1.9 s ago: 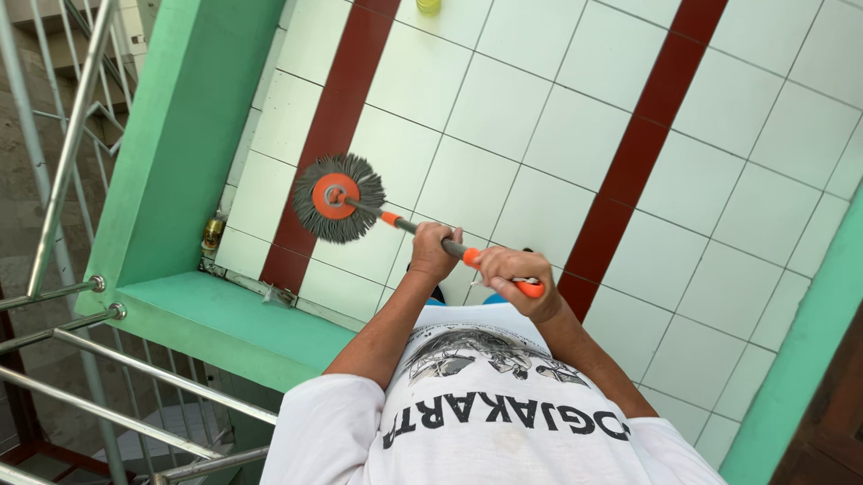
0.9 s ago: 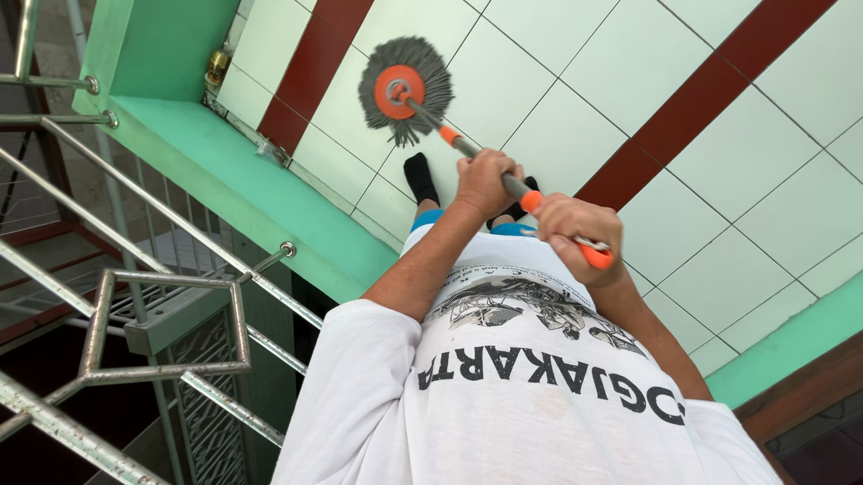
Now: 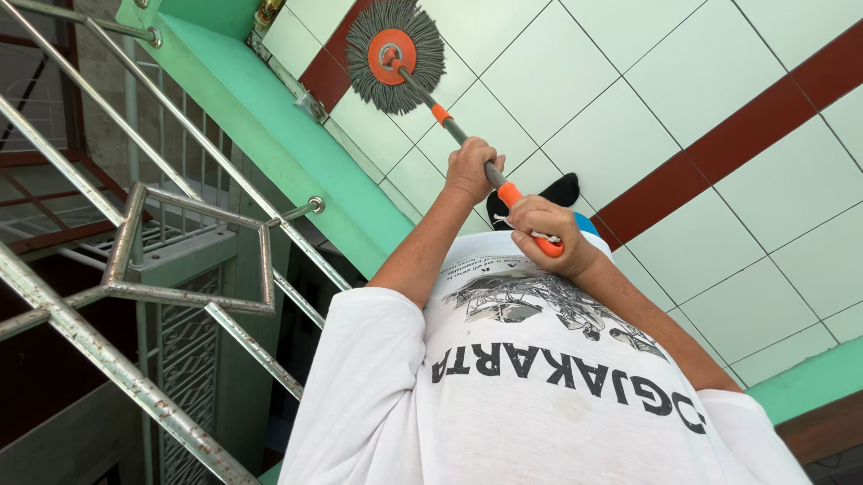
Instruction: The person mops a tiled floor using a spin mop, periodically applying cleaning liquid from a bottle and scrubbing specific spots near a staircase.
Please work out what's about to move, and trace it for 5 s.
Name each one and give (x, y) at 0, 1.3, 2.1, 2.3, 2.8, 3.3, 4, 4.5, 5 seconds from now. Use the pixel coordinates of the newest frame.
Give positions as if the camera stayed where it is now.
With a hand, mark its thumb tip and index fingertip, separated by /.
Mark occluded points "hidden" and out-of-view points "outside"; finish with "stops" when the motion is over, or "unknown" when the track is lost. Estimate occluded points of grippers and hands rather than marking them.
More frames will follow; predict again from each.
orange and grey spin mop: (441, 115) (429, 137) (538, 157) (551, 176) (573, 228) (547, 256) (566, 276) (567, 287) (593, 302)
left hand: (504, 161)/(495, 170) (519, 147)/(515, 156) (639, 127)/(635, 140) (660, 148)/(659, 156) (676, 191)/(673, 195) (634, 222)/(631, 224) (656, 238)/(653, 238) (655, 247)/(653, 246) (685, 258)/(681, 257)
right hand: (520, 236)/(527, 242) (550, 208)/(560, 215) (757, 173)/(761, 178) (780, 187)/(795, 188) (812, 261)/(823, 264) (731, 290)/(744, 295) (770, 306)/(777, 312) (766, 311)/(774, 316) (815, 327)/(822, 333)

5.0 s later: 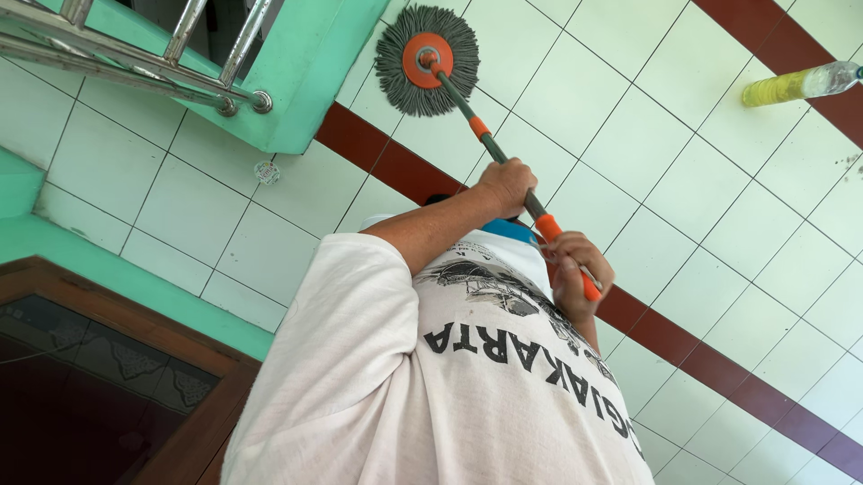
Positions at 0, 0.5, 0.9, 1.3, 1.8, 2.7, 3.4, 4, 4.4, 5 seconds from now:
orange and grey spin mop: (479, 128) (500, 180) (518, 190) (647, 251) (656, 316) (492, 277) (485, 271) (522, 275) (591, 323) (608, 337)
left hand: (524, 204)/(522, 202) (556, 241)/(552, 239) (552, 256)/(545, 255) (637, 328)/(631, 327) (628, 384)/(620, 382) (514, 335)/(509, 336) (498, 320)/(494, 321) (509, 325)/(507, 326) (555, 375)/(548, 371) (554, 379)/(551, 379)
right hand: (565, 263)/(563, 268) (622, 306)/(623, 311) (610, 331)/(613, 339) (681, 420)/(686, 428) (657, 462)/(665, 476) (540, 436)/(545, 443) (517, 428)/(519, 433) (520, 432)/(524, 442) (559, 469)/(561, 484) (568, 464)/(561, 474)

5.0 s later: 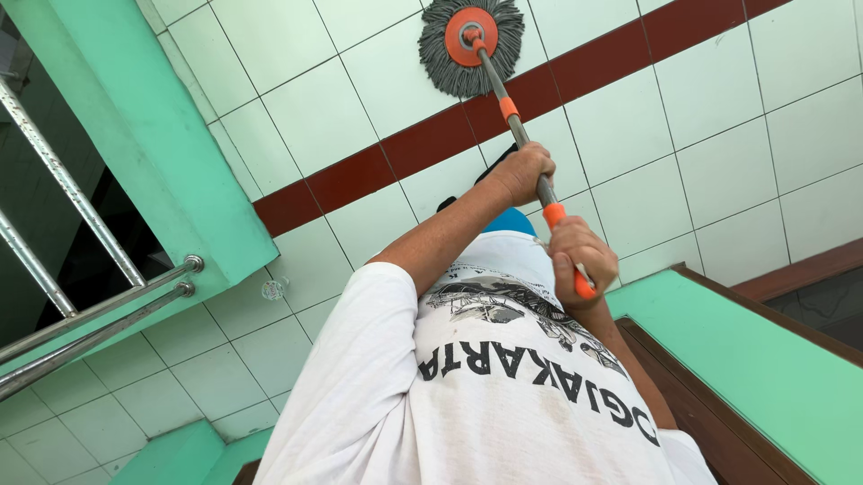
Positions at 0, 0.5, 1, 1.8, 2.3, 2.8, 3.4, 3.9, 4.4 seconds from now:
orange and grey spin mop: (508, 108) (505, 127) (534, 126) (709, 94) (726, 55) outside outside outside outside
left hand: (549, 186)/(543, 189) (546, 202)/(541, 205) (581, 198)/(574, 202) (735, 191)/(724, 192) (716, 157)/(710, 162) (718, 43)/(711, 48) outside outside outside
right hand: (556, 250)/(564, 264) (564, 273)/(569, 286) (627, 266)/(635, 279) outside (834, 207)/(839, 225) (834, 44)/(839, 59) outside outside outside

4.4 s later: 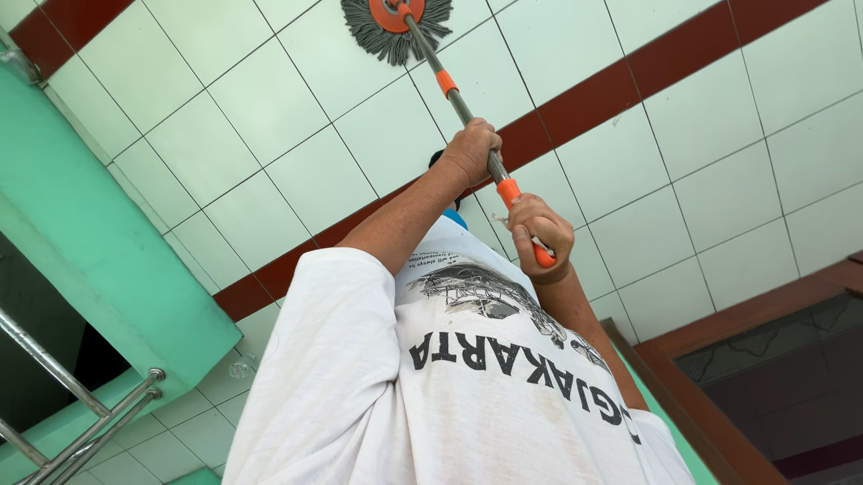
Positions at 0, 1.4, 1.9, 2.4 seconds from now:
orange and grey spin mop: (446, 82) (424, 362) (369, 387) (511, 341)
left hand: (495, 159)/(492, 162) (501, 377)/(490, 378) (456, 366)/(449, 374) (596, 355)/(584, 356)
right hand: (520, 229)/(528, 244) outside outside outside

